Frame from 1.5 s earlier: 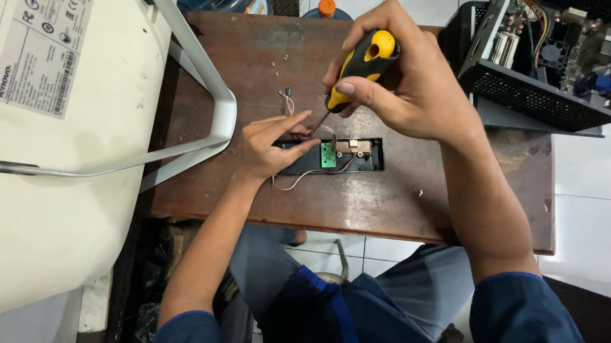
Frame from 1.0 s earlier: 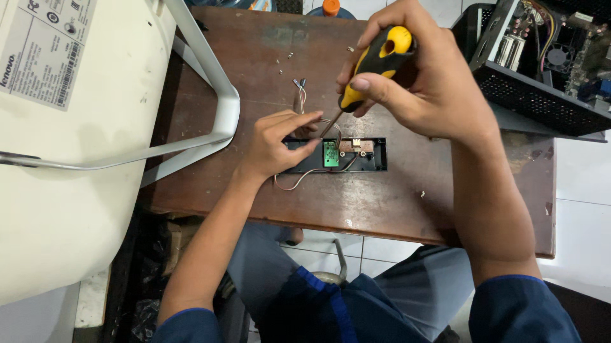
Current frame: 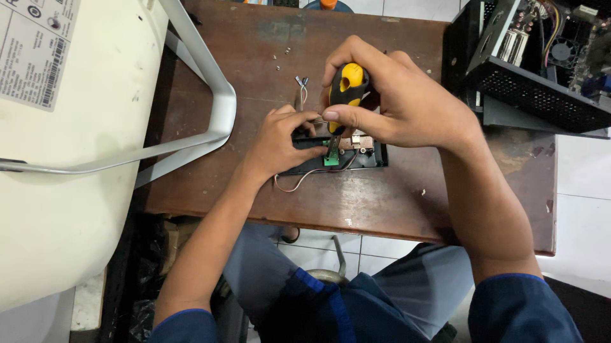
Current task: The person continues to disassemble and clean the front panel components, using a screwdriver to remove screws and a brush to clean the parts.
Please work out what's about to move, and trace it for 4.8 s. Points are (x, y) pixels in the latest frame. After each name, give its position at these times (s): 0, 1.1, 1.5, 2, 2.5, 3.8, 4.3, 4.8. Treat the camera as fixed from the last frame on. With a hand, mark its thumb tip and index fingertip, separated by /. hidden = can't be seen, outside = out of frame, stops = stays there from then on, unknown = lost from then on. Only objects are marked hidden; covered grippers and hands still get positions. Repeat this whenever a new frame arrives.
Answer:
yellow and black screwdriver: (344, 101) (340, 106) (344, 113) (350, 96) (355, 122) (372, 125) (374, 130) (360, 121)
right hand: (323, 114)/(329, 82) (319, 118)/(317, 92) (348, 125)/(316, 96) (315, 129)/(313, 108) (331, 138)/(342, 112) (354, 142)/(332, 114) (332, 128)/(313, 107) (359, 129)/(336, 95)

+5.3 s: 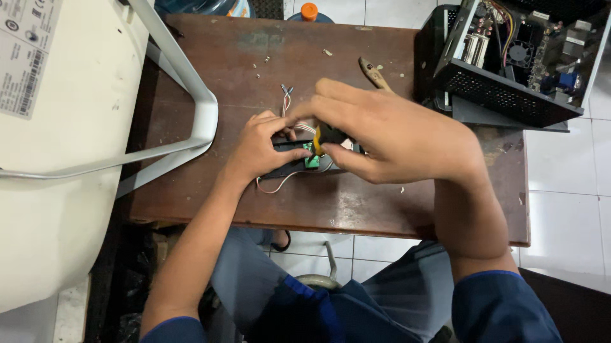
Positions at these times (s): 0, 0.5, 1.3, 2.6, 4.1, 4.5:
yellow and black screwdriver: (327, 136) (325, 142) (310, 129) (443, 14) (399, 47) (381, 58)
black front panel with circuit boards and wires: (311, 157) (311, 159) (309, 161) (339, 36) (270, 60) (271, 79)
left hand: (311, 155)/(297, 136) (310, 154)/(299, 134) (300, 145)/(293, 139) (298, 18)/(274, 4) (266, 42)/(277, 21) (276, 47)/(292, 28)
right hand: (323, 148)/(291, 117) (314, 157)/(290, 130) (287, 143)/(302, 121) (399, 10)/(388, 5) (347, 37)/(341, 24) (326, 69)/(328, 33)

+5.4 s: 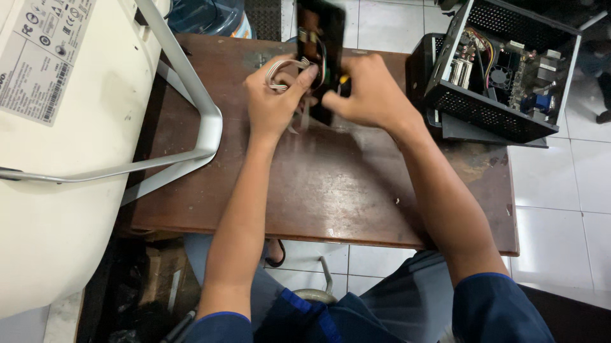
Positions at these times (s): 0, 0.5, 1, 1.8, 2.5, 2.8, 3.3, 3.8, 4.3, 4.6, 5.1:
yellow and black screwdriver: (345, 85) (350, 82) (323, 94) (334, 99) (353, 74) (354, 78) (367, 96) (372, 98) (374, 111) (377, 112) (379, 105)
black front panel with circuit boards and wires: (321, 59) (317, 58) (291, 66) (298, 79) (307, 96) (300, 93) (293, 82) (297, 81) (295, 85) (300, 92) (298, 74)
left hand: (315, 70)/(306, 62) (311, 67)/(290, 47) (291, 62)/(284, 55) (295, 59)/(289, 67) (304, 98)/(312, 64) (299, 103)/(312, 62) (295, 85)/(301, 53) (297, 84)/(305, 56) (295, 73)/(300, 48) (300, 91)/(307, 64) (241, 72)/(185, 47)
right hand: (328, 93)/(336, 85) (330, 78)/(335, 85) (317, 96)/(327, 92) (319, 99)/(328, 104) (328, 87)/(321, 56) (326, 90)/(326, 64) (331, 67)/(336, 57) (336, 67)/(340, 55) (335, 71)/(341, 65) (339, 76)/(343, 71) (345, 61)/(350, 54)

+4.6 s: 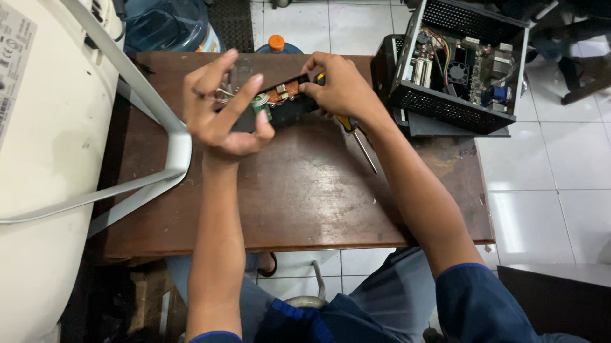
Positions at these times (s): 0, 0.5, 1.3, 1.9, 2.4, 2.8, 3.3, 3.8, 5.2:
yellow and black screwdriver: (343, 116) (343, 110) (344, 97) (344, 92) (343, 95) (343, 96) (343, 96) (343, 98) (350, 128)
black front panel with circuit boards and wires: (264, 103) (261, 86) (261, 64) (260, 51) (251, 73) (254, 76) (253, 73) (255, 74) (266, 167)
left hand: (258, 105)/(260, 78) (197, 90)/(132, 70) (156, 103)/(159, 52) (240, 73)/(238, 70) (235, 67)/(219, 54) (231, 79)/(234, 55) (213, 69)/(199, 43) (236, 72)/(231, 57) (210, 76)/(214, 70)
right hand: (302, 85)/(305, 79) (305, 69)/(309, 62) (317, 49)/(318, 39) (319, 38)/(321, 28) (310, 49)/(306, 38) (310, 48)/(305, 37) (309, 48)/(305, 37) (311, 49)/(307, 40) (303, 119)/(304, 117)

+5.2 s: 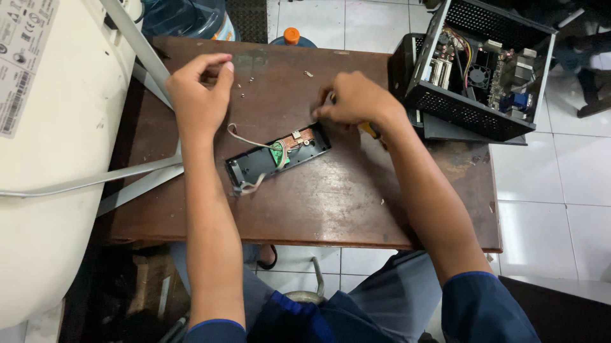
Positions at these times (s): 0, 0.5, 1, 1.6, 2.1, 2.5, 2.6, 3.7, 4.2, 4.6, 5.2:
yellow and black screwdriver: (365, 126) (350, 100) (342, 73) (341, 79) (340, 81) (340, 68) (339, 70) (500, 102) (512, 75) (521, 82) (551, 101)
open mini PC case with motherboard: (482, 73) (482, 73) (482, 73) (482, 73) (482, 73) (482, 73) (482, 73) (469, 71) (485, 68) (481, 67) (398, 46)
left hand: (228, 64)/(233, 58) (234, 90)/(240, 73) (237, 92)/(242, 75) (242, 87)/(249, 78) (244, 87)/(250, 77) (247, 79)/(253, 72) (248, 77)/(254, 72) (386, 118)/(404, 83) (417, 96)/(433, 88) (413, 106)/(422, 92) (326, 100)/(330, 81)
right hand: (318, 113)/(319, 112) (339, 74)/(332, 49) (342, 65)/(324, 39) (337, 68)/(320, 55) (333, 71)/(317, 58) (334, 72)/(316, 61) (333, 75)/(315, 64) (480, 6)/(496, 17) (485, 6)/(509, 19) outside/(520, 19) (513, 37)/(515, 33)

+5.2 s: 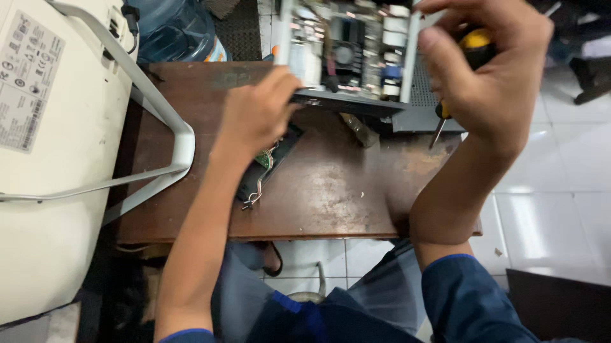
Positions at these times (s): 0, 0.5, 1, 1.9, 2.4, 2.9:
yellow and black screwdriver: (458, 81) (352, 136) (366, 131) (441, 87) (454, 89) hidden
black front panel with circuit boards and wires: (268, 162) (258, 167) (258, 144) (392, 51) (398, 62) (360, 58)
open mini PC case with motherboard: (346, 50) (162, 55) (153, 96) (271, 152) stops
left hand: (295, 103)/(295, 86) (158, 127)/(136, 123) (157, 171)/(133, 169) (258, 209)/(251, 200) (258, 213)/(250, 203) (285, 182)/(275, 131)
right hand: (418, 32)/(419, 30) (298, 153)/(261, 135) (292, 121)/(280, 114) (394, 80)/(422, 72) (405, 82)/(436, 42) (331, 84)/(341, 43)

